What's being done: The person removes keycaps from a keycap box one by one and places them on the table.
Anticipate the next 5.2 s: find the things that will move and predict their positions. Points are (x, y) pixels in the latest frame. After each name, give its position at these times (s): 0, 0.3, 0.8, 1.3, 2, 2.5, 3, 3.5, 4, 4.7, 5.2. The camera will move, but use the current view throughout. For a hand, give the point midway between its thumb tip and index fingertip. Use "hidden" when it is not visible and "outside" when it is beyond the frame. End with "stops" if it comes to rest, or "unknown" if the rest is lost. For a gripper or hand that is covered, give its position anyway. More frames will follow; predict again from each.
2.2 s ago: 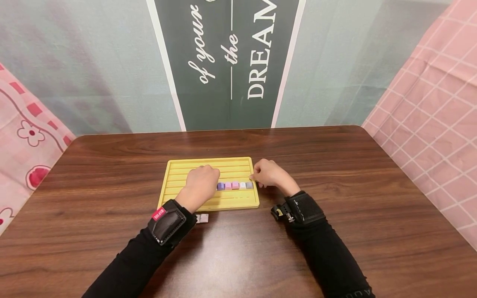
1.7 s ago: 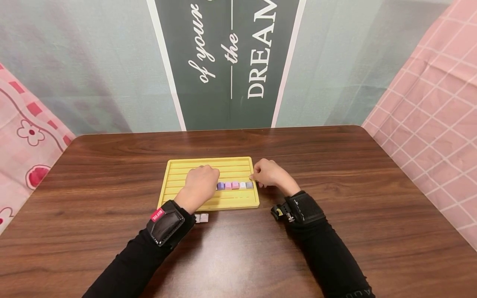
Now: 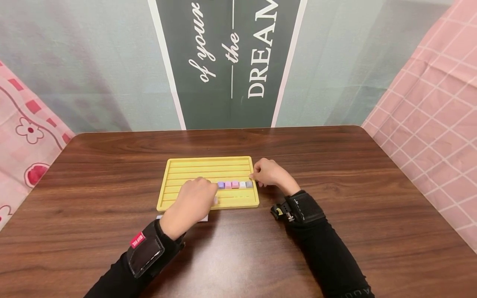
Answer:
pale pinkish-white keycap: (216, 200) (216, 208) (214, 215) stops
left hand: (216, 202) (212, 208) (212, 215) (212, 216) (211, 216) (213, 216) (217, 208) (217, 197) (221, 189) (222, 188) (221, 185)

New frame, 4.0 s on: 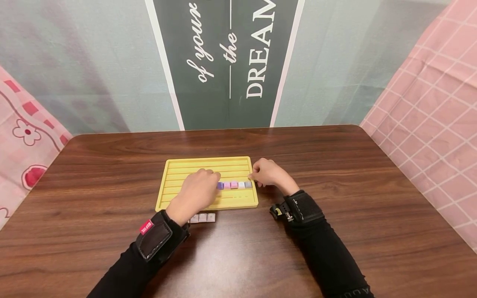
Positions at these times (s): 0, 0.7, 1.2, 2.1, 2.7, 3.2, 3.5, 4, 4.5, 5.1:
purple keycap: (221, 185) (221, 185) (222, 186) (222, 186) (222, 186) (222, 193) (223, 200) (224, 211) (223, 216) (222, 217)
left hand: (219, 189) (220, 188) (219, 185) (218, 186) (218, 186) (222, 194) (225, 202) (223, 211) (222, 216) (218, 216)

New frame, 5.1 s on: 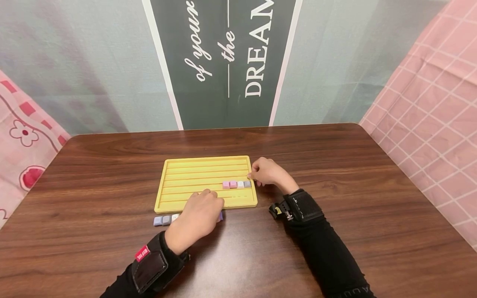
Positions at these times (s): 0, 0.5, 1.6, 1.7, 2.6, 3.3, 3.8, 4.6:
left hand: (217, 216) (219, 214) (219, 214) (220, 213) (223, 202) (224, 196) (222, 189) (224, 184)

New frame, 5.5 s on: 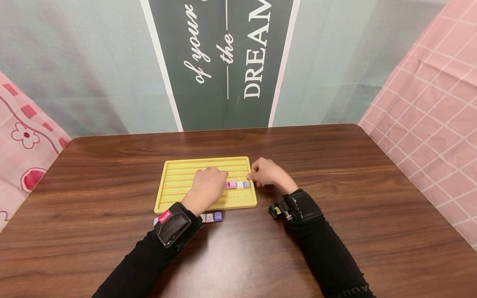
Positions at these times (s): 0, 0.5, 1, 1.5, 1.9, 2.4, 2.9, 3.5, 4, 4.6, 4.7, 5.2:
pink keycap: (227, 185) (227, 186) (227, 186) (228, 190) (229, 197) (230, 204) (229, 211) (228, 214) stops
left hand: (223, 184) (224, 184) (226, 186) (228, 190) (233, 197) (233, 204) (228, 209) (228, 213) stops

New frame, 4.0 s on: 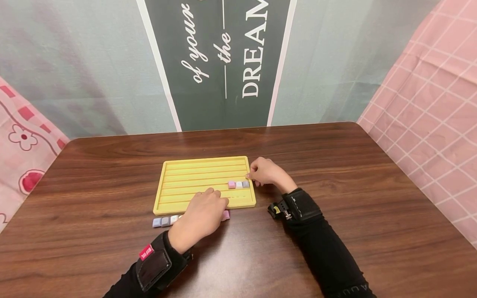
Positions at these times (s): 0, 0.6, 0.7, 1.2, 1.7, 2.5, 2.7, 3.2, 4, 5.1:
left hand: (227, 214) (227, 214) (227, 214) (226, 214) (223, 212) (227, 200) (227, 197) (228, 193) (232, 184) (234, 185)

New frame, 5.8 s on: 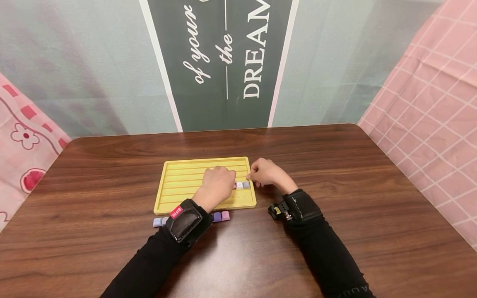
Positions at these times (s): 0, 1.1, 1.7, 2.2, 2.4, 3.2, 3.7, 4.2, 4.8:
pink keycap: (235, 185) (235, 193) (237, 204) (237, 211) stops
left hand: (234, 186) (238, 192) (238, 204) (238, 211) (237, 213) (237, 214) (237, 213) (236, 212) (239, 209)

